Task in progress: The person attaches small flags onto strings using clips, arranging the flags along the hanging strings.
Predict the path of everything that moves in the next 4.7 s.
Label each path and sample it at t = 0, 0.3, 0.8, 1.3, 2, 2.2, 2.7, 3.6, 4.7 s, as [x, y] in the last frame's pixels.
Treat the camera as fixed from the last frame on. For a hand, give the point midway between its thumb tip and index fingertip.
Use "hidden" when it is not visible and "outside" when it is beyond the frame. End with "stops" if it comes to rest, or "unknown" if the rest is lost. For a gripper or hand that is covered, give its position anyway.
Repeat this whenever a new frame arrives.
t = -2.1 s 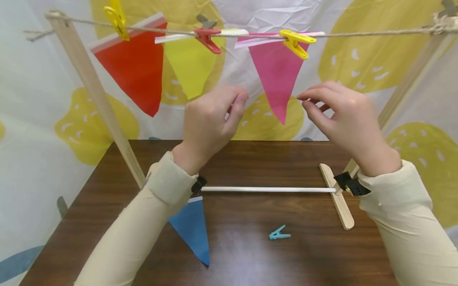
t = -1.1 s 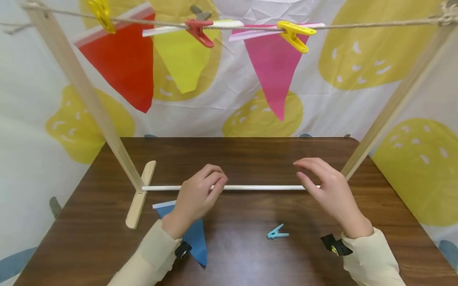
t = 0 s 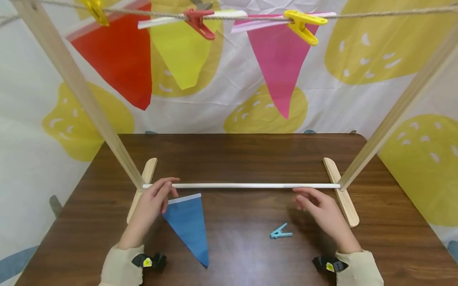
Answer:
light blue clothespin: [280, 233] [280, 233] [280, 233] [274, 231] [273, 232] [274, 232] [272, 231] [275, 230] [277, 220]
left hand: [181, 180] [177, 186] [179, 187] [182, 192] [181, 193] [182, 193] [180, 193] [176, 194] [176, 200]
right hand: [294, 191] [287, 198] [281, 214] [281, 218] [282, 230] [281, 230] [276, 229] [279, 225] [283, 221]

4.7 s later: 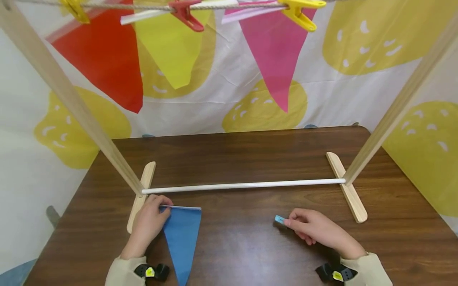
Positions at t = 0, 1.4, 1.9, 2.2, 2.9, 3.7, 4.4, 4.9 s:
blue triangular flag: [182, 237] [185, 240] [180, 241] [184, 238] [196, 227] [196, 227] [199, 232] [205, 227]

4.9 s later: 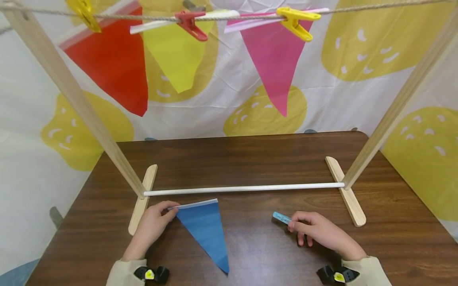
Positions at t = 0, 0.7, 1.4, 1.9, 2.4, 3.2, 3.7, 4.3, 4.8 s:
blue triangular flag: [205, 229] [208, 226] [221, 216] [225, 212] [229, 212] [233, 216] [231, 211] [259, 198] [268, 183]
light blue clothespin: [283, 218] [282, 219] [283, 216] [283, 217] [281, 219] [288, 207] [295, 201] [304, 193] [316, 182]
left hand: [184, 203] [186, 201] [194, 198] [200, 195] [204, 191] [214, 187] [218, 183] [229, 171] [239, 162]
right hand: [289, 222] [290, 222] [289, 220] [289, 219] [288, 220] [294, 210] [302, 203] [312, 196] [324, 186]

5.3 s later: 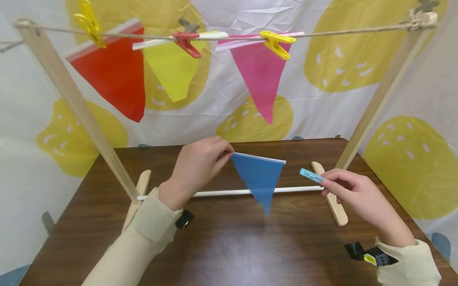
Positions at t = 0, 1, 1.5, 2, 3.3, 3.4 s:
blue triangular flag: [260, 176] [297, 153] [312, 146] [322, 136] [342, 97] [341, 96]
light blue clothespin: [312, 176] [330, 168] [339, 161] [350, 147] [359, 109] [359, 105]
left hand: [234, 152] [262, 133] [277, 120] [286, 111] [310, 68] [310, 66]
right hand: [319, 181] [337, 175] [345, 167] [357, 156] [368, 120] [368, 116]

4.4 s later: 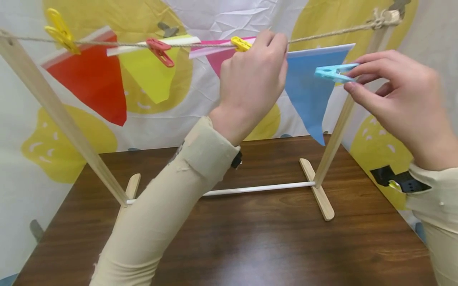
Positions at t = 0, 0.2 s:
right hand: [345, 87] [346, 78]

